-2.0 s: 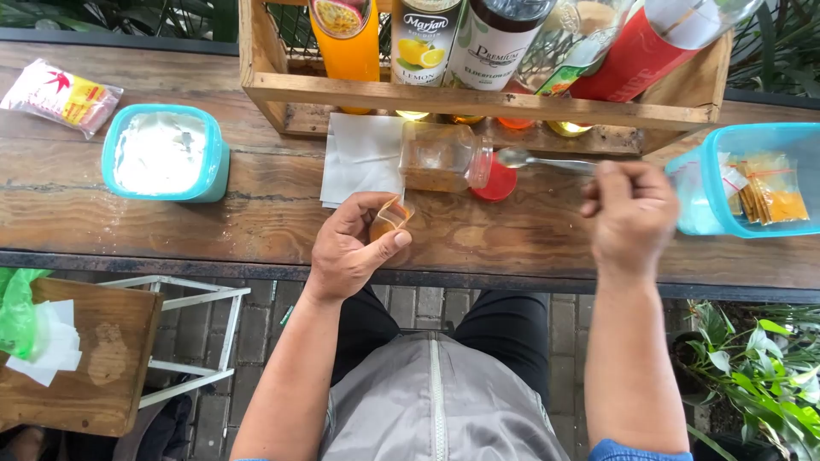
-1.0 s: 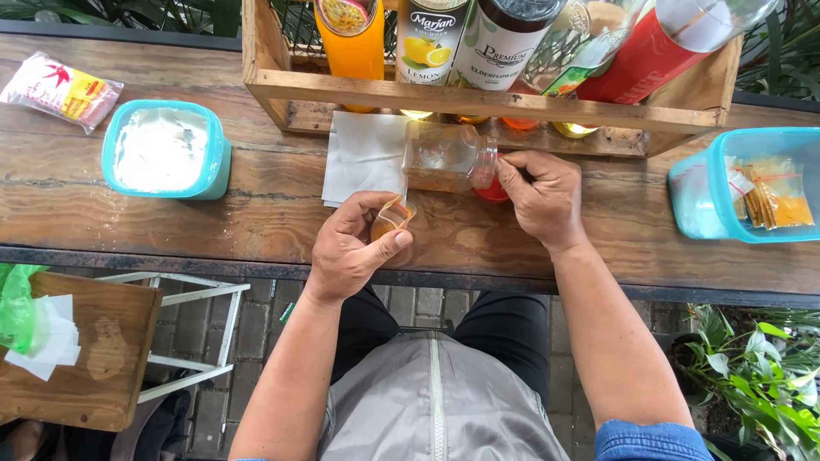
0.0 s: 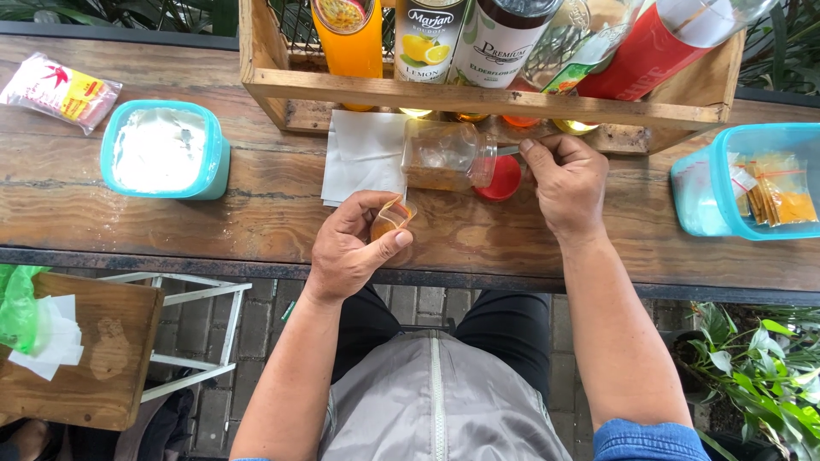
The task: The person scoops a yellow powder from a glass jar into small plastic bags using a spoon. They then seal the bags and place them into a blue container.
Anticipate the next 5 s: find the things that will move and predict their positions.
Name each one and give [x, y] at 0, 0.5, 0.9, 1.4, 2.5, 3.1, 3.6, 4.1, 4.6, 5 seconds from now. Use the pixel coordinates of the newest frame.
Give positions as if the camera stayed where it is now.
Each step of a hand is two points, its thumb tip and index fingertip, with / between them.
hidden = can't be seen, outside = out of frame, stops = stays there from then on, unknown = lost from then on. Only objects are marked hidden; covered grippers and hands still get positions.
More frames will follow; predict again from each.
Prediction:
metal spoon: [491, 152] [486, 154] [505, 153] [570, 173] [447, 217] [451, 213] [580, 158] [495, 156] [473, 159] [480, 161]
right hand: [526, 137]/[526, 150] [523, 143]/[521, 155] [544, 141]/[538, 148] [616, 169]/[614, 176] [461, 218]/[459, 225] [474, 221]/[477, 219] [637, 165]/[632, 176] [527, 148]/[524, 157] [503, 153]/[500, 167] [512, 147]/[506, 160]

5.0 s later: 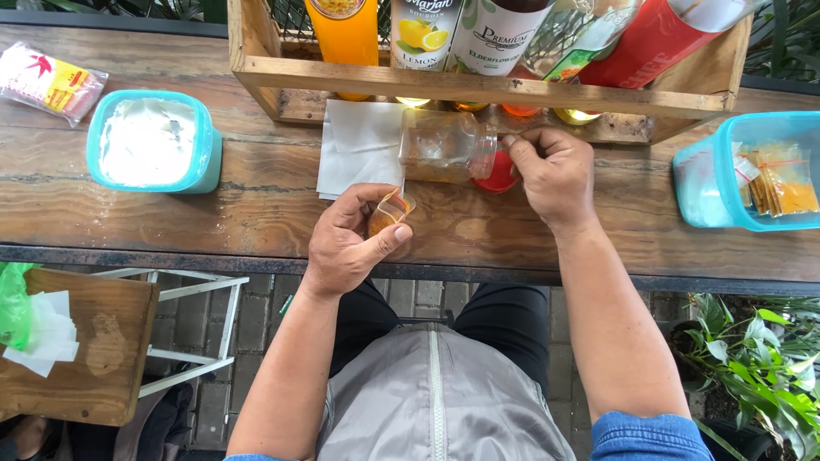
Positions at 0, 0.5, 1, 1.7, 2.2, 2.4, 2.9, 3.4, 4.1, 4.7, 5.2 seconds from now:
metal spoon: [479, 152] [503, 144] [564, 155] [494, 175] [449, 207] [450, 213] [448, 214] [443, 216] [433, 222] [436, 221] [447, 217]
left hand: [411, 229]/[398, 189] [412, 231]/[399, 189] [408, 232]/[398, 195] [422, 235]/[405, 194] [419, 231]/[404, 189] [419, 230]/[404, 190] [416, 228]/[404, 190] [409, 217]/[402, 193] [401, 208]/[402, 198] [403, 210]/[402, 196] [420, 230]/[408, 197]
right hand: [512, 137]/[506, 151] [539, 128]/[538, 140] [610, 147]/[607, 154] [534, 152]/[530, 165] [468, 207]/[465, 219] [474, 222]/[472, 223] [474, 228]/[475, 229] [469, 230]/[470, 228] [456, 237]/[459, 237] [461, 239]/[465, 239] [471, 230]/[473, 228]

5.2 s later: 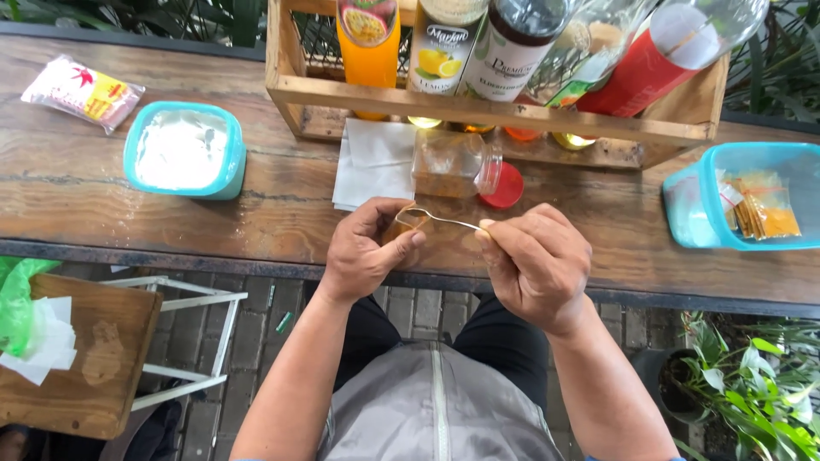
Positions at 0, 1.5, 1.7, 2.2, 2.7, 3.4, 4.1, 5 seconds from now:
metal spoon: [457, 223] [476, 178] stops
small zip bag of yellow powder: [402, 225] [348, 215] [352, 219] [416, 245] [472, 243] [486, 255] [488, 241] [497, 233]
left hand: [429, 239]/[418, 208] [311, 196]/[370, 184] [344, 211]/[375, 191] [401, 232]/[442, 220] [477, 250]/[481, 227] [494, 243]/[495, 238] [486, 230]/[493, 229] [509, 226]/[507, 221]
right hand: [480, 233]/[481, 232] [508, 170]/[501, 176] [513, 172]/[508, 174] [459, 227]/[461, 202] [491, 234]/[489, 239] [496, 240]/[496, 242] [498, 235]/[497, 233] [509, 227]/[512, 221]

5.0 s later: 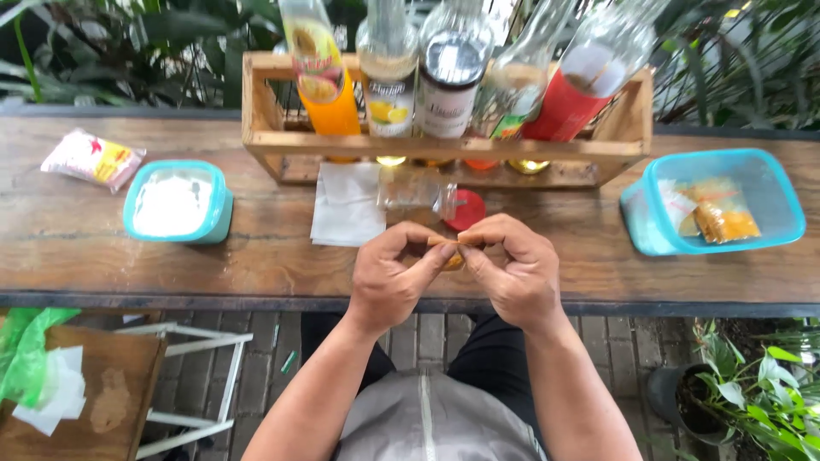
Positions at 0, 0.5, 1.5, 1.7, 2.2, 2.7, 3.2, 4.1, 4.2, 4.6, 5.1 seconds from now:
small zip bag of yellow powder: [448, 251] [454, 246] [478, 249] [478, 253] [477, 253] [475, 255] [475, 249] [761, 187] [781, 177] [751, 202] [733, 214]
left hand: [457, 243]/[456, 240] [460, 243]/[456, 236] [498, 277]/[499, 259] [476, 265]/[492, 260] [488, 285]/[490, 261] [494, 269]/[497, 261] [489, 278]/[491, 264] [450, 280]/[458, 258] stops
right hand: [460, 245]/[461, 239] [466, 242]/[473, 242] [488, 236]/[490, 243] [494, 232]/[496, 239] [489, 233]/[491, 245] [482, 239]/[486, 245] [498, 239]/[498, 241] [801, 180]/[802, 171] [819, 172]/[812, 166] [798, 196]/[767, 200] [782, 211]/[741, 206]

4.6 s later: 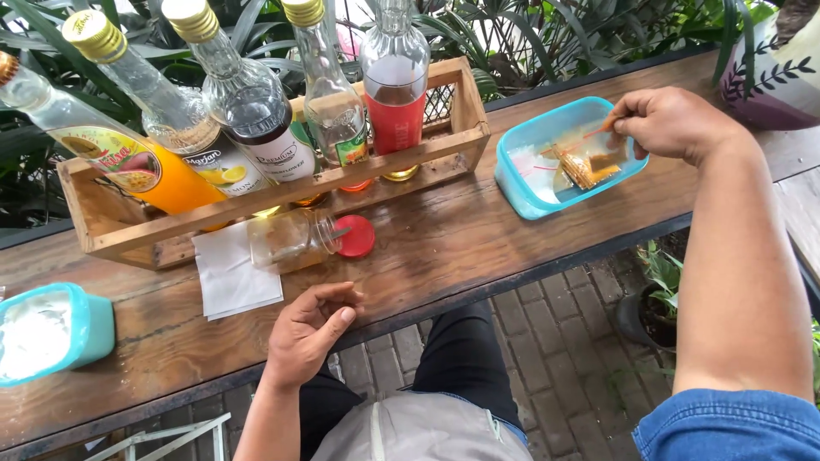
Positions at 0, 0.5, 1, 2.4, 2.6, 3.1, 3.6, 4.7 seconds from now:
small zip bag of yellow powder: [594, 143] [590, 157] [581, 162] hidden hidden hidden [572, 166] [572, 166]
small empty zip bag: hidden hidden hidden hidden hidden [562, 167] [566, 140] [271, 314]
left hand: [350, 313]/[351, 288] [348, 314]/[351, 288] [346, 311]/[350, 287] [339, 311]/[344, 287] [340, 312]/[344, 287] [338, 312]/[343, 289] [343, 313]/[348, 289] [286, 313]/[281, 297]
right hand: [626, 127]/[606, 137] [623, 142]/[595, 147] [590, 144]/[594, 135] [555, 159]/[557, 160] [554, 161]/[547, 163] [560, 148]/[560, 150] [578, 141]/[592, 138] [295, 295]/[286, 287]

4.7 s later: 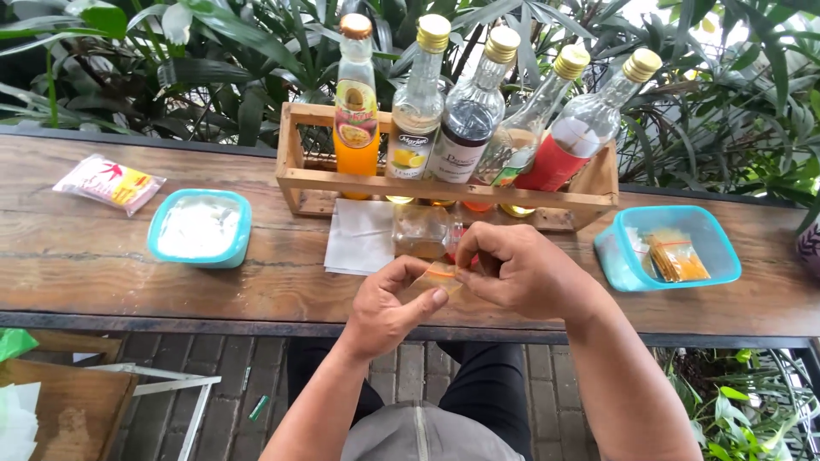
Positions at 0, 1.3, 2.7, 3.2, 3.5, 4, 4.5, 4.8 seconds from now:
left hand: [450, 287]/[444, 273] [421, 260]/[440, 276] [433, 272]/[433, 278] [438, 286]/[426, 281] [441, 277]/[435, 286] [434, 281]/[433, 287] [438, 287]/[431, 293] [431, 282]/[432, 290]
right hand: [463, 275]/[462, 265] [436, 277]/[434, 266] [433, 294]/[431, 267] [444, 290]/[439, 269] [445, 292]/[441, 272] [445, 298]/[445, 284] [445, 302]/[448, 295] [444, 297]/[448, 292]

